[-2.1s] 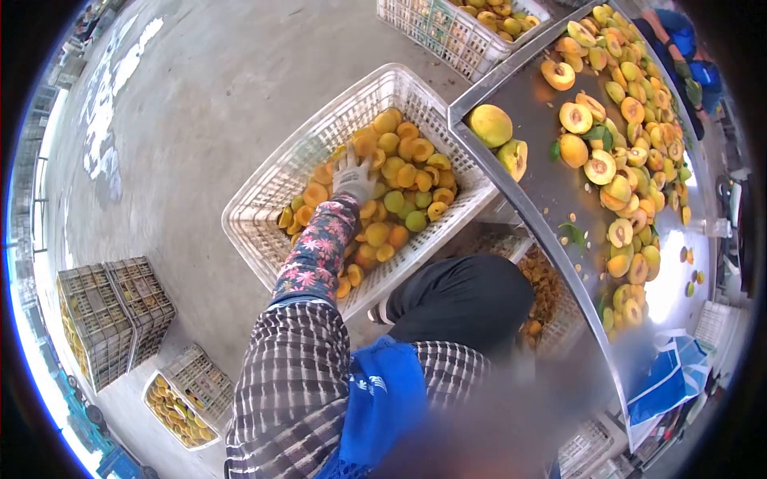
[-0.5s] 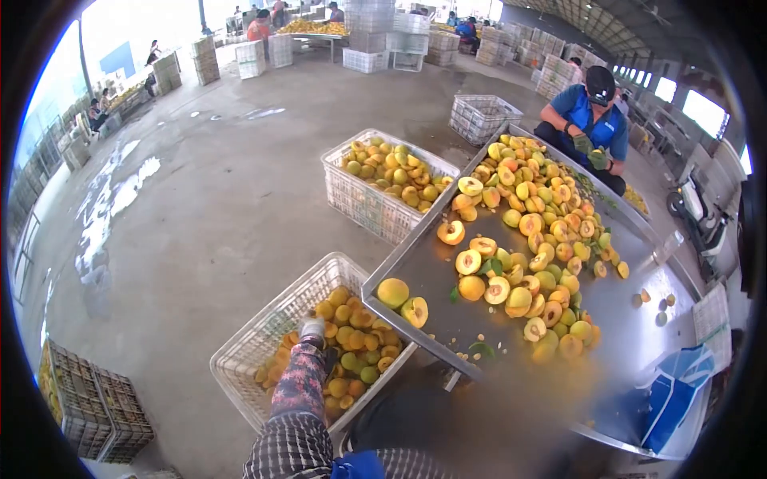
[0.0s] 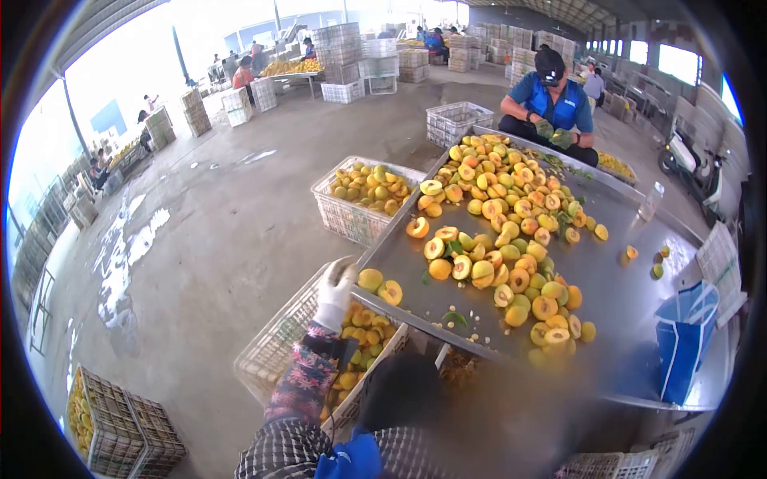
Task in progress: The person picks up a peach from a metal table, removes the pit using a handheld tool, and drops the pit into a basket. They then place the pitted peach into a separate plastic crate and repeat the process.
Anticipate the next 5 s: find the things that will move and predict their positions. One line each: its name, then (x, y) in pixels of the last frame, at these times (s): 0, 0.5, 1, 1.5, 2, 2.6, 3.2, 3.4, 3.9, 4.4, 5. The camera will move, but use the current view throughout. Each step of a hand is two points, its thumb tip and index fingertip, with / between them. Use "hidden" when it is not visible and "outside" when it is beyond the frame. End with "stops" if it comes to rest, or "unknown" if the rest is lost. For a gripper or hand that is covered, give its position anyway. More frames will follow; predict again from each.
metal pitting tool: hidden (535, 406) (571, 401) (545, 377) (519, 366) (520, 379) (523, 390) (523, 396) (504, 421) (526, 404) (520, 375)
orange-yellow peach half: (516, 315) (516, 315) (503, 333) (497, 317) (509, 346) (518, 362) (522, 371) (516, 363) hidden hidden hidden
yellow-green peach half: hidden (531, 308) (521, 314) (512, 318) (510, 319) (510, 319) (510, 319) (510, 319) (510, 319) (513, 324) (522, 357)
left hand: (354, 270)/(355, 261) (516, 314)/(518, 300) (516, 332)/(521, 319) (508, 328)/(508, 314) (499, 314)/(518, 328) (527, 332)/(533, 352) (532, 334)/(535, 359) (532, 333)/(531, 354) (488, 320)/(485, 298) (514, 315)/(522, 308) (520, 345)/(531, 337)
right hand: (507, 421)/(522, 394) (532, 418)/(544, 396) (564, 412)/(569, 403) (540, 393)/(544, 378) (514, 383)/(525, 370) (512, 394)/(522, 377) (525, 397)/(512, 406) (521, 410)/(508, 415) (505, 434)/(509, 411) (523, 420)/(527, 405) (517, 391)/(530, 372)

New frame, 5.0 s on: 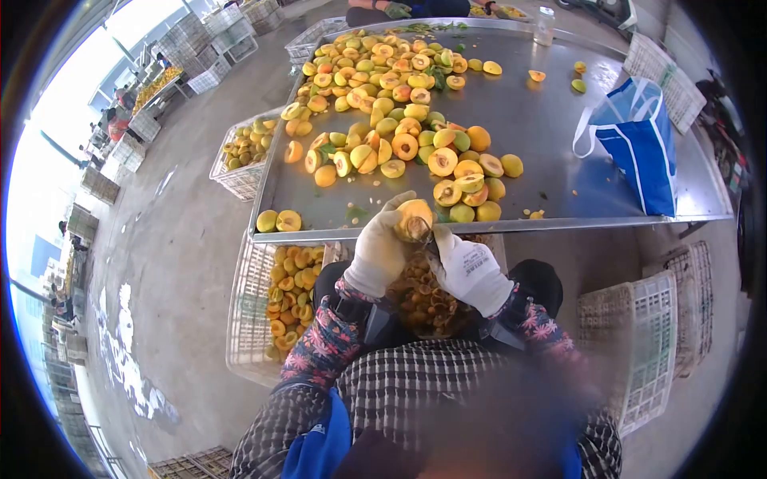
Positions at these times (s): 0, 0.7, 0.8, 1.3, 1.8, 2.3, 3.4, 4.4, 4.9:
metal pitting tool: (427, 239) (425, 260) (425, 263) (421, 266) (417, 264) (423, 260) (419, 267) (444, 262) (446, 287)
yellow-green peach half: (413, 219) (413, 244) (414, 251) (409, 247) (404, 244) (413, 240) (418, 252) (403, 245) (276, 287)
left hand: (397, 208)/(413, 194) (408, 230)/(419, 228) (412, 233)/(421, 233) (398, 223)/(410, 229) (377, 215)/(412, 223) (390, 213)/(416, 223) (399, 217)/(416, 235) (367, 217)/(397, 222) (263, 276)/(270, 269)
right hand: (434, 258)/(438, 232) (431, 273)/(434, 256) (432, 276)/(435, 260) (424, 279)/(427, 258) (417, 279)/(419, 254) (420, 270)/(425, 262) (417, 274)/(410, 289) (438, 278)/(435, 276) (450, 299)/(452, 281)

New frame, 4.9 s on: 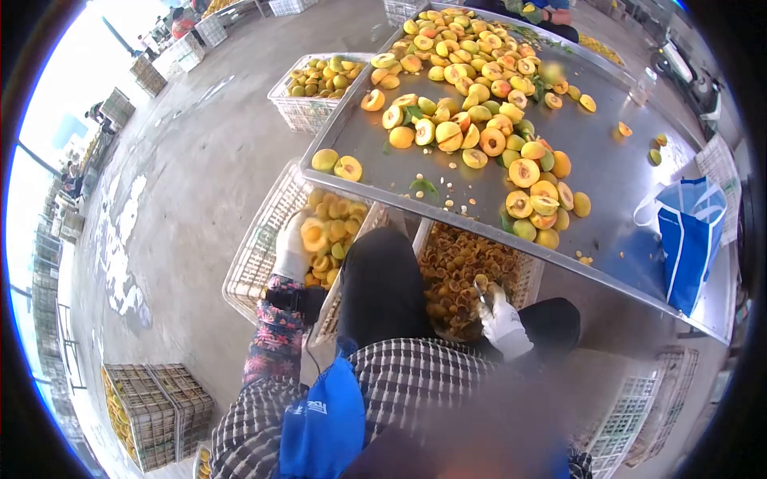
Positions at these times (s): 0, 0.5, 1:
left hand: (305, 217)/(314, 212) (320, 201)/(319, 190) (463, 185)/(453, 163)

